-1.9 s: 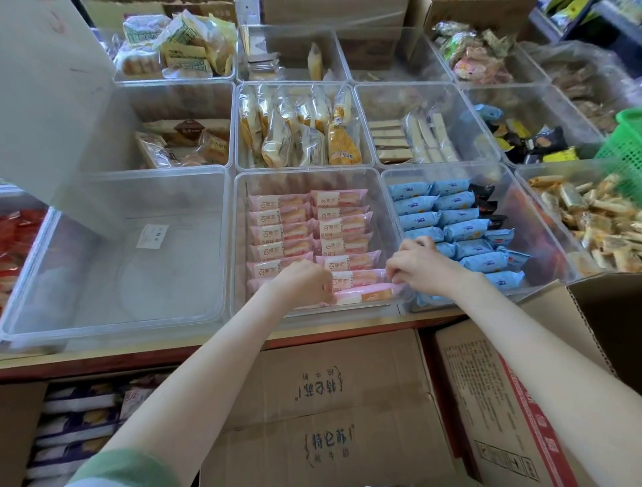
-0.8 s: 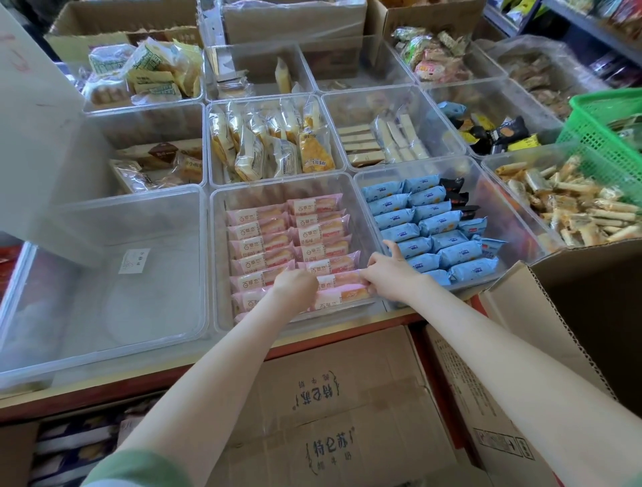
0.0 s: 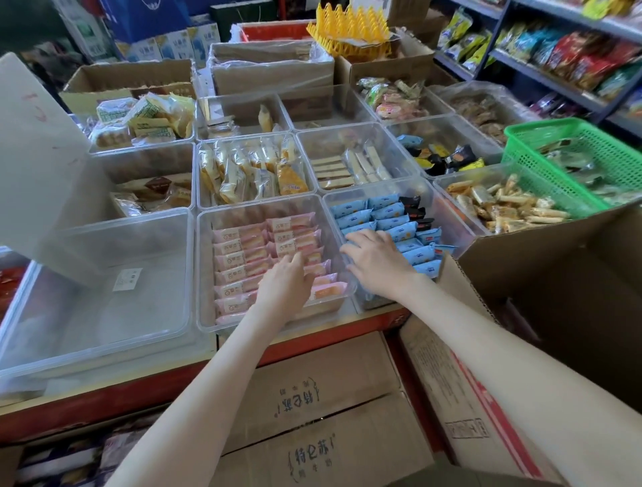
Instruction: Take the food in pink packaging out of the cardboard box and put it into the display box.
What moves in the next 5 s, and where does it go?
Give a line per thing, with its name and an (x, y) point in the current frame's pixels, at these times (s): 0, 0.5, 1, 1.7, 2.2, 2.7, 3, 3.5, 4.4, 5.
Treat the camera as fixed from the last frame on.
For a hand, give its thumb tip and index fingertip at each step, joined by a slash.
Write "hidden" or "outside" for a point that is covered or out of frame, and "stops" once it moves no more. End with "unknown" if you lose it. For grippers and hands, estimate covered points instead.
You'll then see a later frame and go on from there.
pink snack packet: hidden hidden hidden (450, 356) (448, 356) (469, 339) (487, 322) (604, 325) (383, 283) (242, 218)
left hand: (311, 271)/(304, 259) (614, 312)/(590, 283) (586, 366)/(565, 345) (491, 388)/(481, 354) (490, 395)/(462, 349) (527, 363)/(489, 332) (530, 338)/(499, 319) (635, 320)/(582, 285) (334, 267)/(354, 277) (218, 235)/(224, 233)
right hand: (347, 260)/(340, 245) (582, 306)/(571, 284) (638, 359)/(615, 339) (538, 370)/(514, 354) (479, 353)/(478, 363) (495, 341)/(491, 349) (509, 326)/(501, 330) outside/(616, 326) (465, 277)/(471, 293) (268, 200)/(260, 201)

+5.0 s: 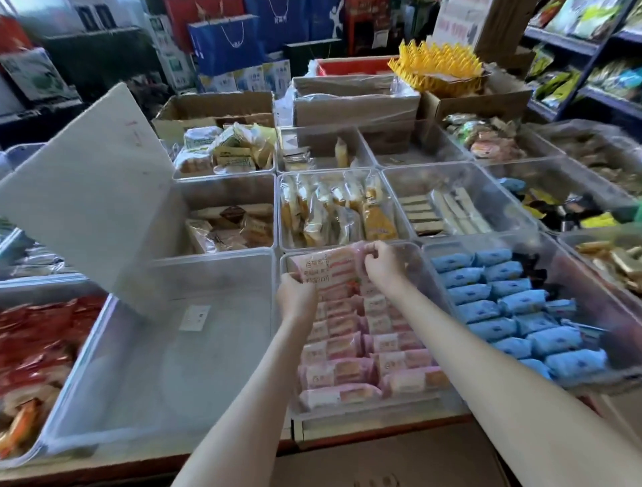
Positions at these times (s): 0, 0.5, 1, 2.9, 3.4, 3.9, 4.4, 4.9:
pink snack packet: hidden hidden hidden outside outside outside outside (421, 361)
left hand: (305, 287)/(310, 284) (312, 288)/(299, 266) (429, 289)/(413, 265) outside outside outside outside (381, 368)/(390, 371)
right hand: (369, 252)/(359, 253) (344, 283)/(352, 253) (461, 274)/(453, 243) outside outside outside outside (516, 344)/(501, 363)

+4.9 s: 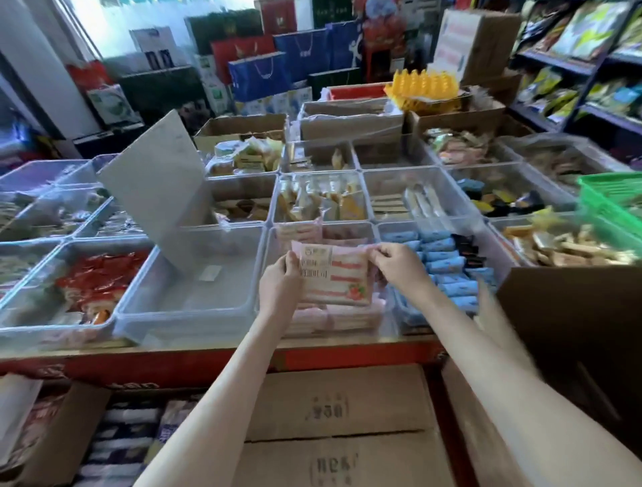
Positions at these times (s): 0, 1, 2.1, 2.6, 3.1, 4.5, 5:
pink snack packet: (333, 273) (299, 247) stops
pink snack packet: hidden hidden hidden (510, 414) (529, 414) outside (257, 356)
left hand: (288, 252)/(301, 264) (284, 261)/(284, 240) (600, 423)/(580, 385) (519, 412)/(480, 389) (511, 387)/(505, 406) outside/(399, 485) (212, 324)/(240, 334)
right hand: (370, 248)/(365, 262) (312, 260)/(320, 234) outside (554, 426)/(551, 433) (525, 400)/(519, 413) outside/(380, 482) (288, 350)/(284, 352)

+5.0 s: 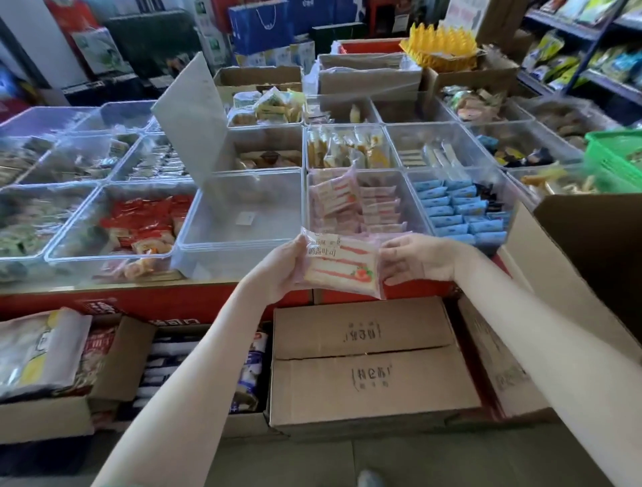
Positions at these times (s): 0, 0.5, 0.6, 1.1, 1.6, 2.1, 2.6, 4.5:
pink snack packet: (341, 264) (334, 218) (336, 211) (338, 207) (332, 203) stops
pink snack packet: (572, 359) (572, 359) (572, 359) (572, 359) (572, 359) (572, 359) (575, 350) outside
left hand: (306, 235)/(325, 246) (302, 196)/(311, 206) (308, 196)/(313, 204) (336, 207)/(321, 196) (492, 185)/(475, 164) outside (573, 347)/(548, 336) outside
right hand: (377, 253)/(368, 258) (359, 200)/(358, 202) (362, 192)/(360, 196) (358, 210)/(370, 192) (505, 185)/(508, 164) outside (601, 343)/(592, 345) outside

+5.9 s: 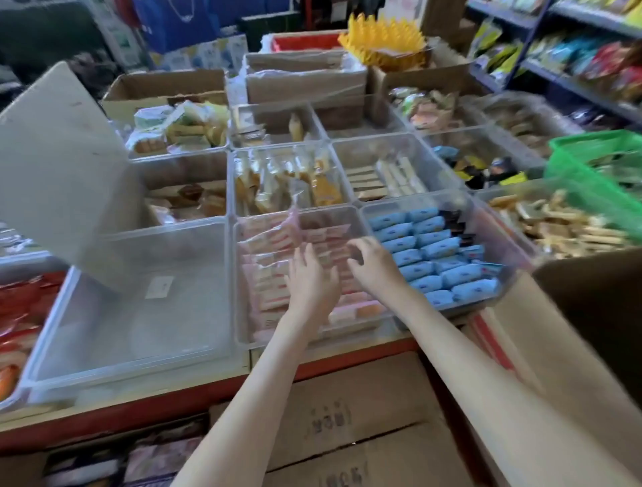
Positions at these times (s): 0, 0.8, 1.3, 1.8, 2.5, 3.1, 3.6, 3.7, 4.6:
pink snack packet: outside outside outside outside (626, 451) outside outside outside (329, 211)
left hand: (332, 266)/(308, 246) outside (597, 394)/(569, 373) (574, 408)/(547, 378) (567, 403)/(555, 398) (596, 314)/(627, 333) outside outside (308, 215)/(308, 211)
right hand: (353, 258)/(350, 241) outside (632, 397)/(613, 395) outside/(609, 450) (608, 440)/(602, 447) outside outside outside (365, 187)/(363, 189)

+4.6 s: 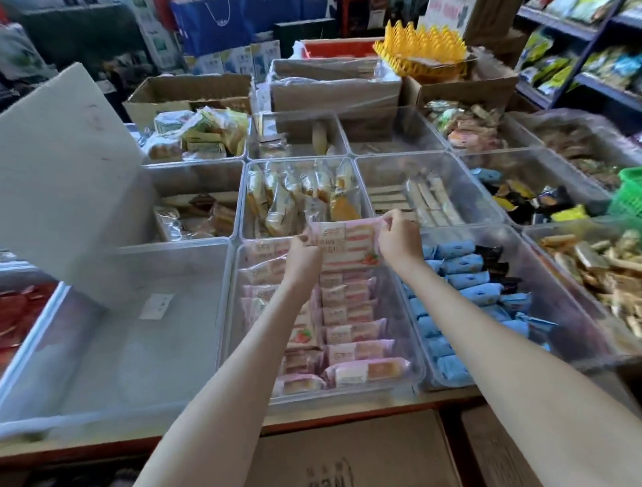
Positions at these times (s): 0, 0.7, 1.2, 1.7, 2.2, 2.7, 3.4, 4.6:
pink snack packet: (344, 243) (341, 256) stops
pink snack packet: outside outside outside outside outside outside outside (430, 344)
left hand: (318, 249)/(319, 242) (379, 253)/(351, 227) outside outside outside outside outside (363, 337)/(357, 330)
right hand: (388, 220)/(386, 221) (396, 248)/(397, 225) outside outside outside outside outside (510, 309)/(507, 327)

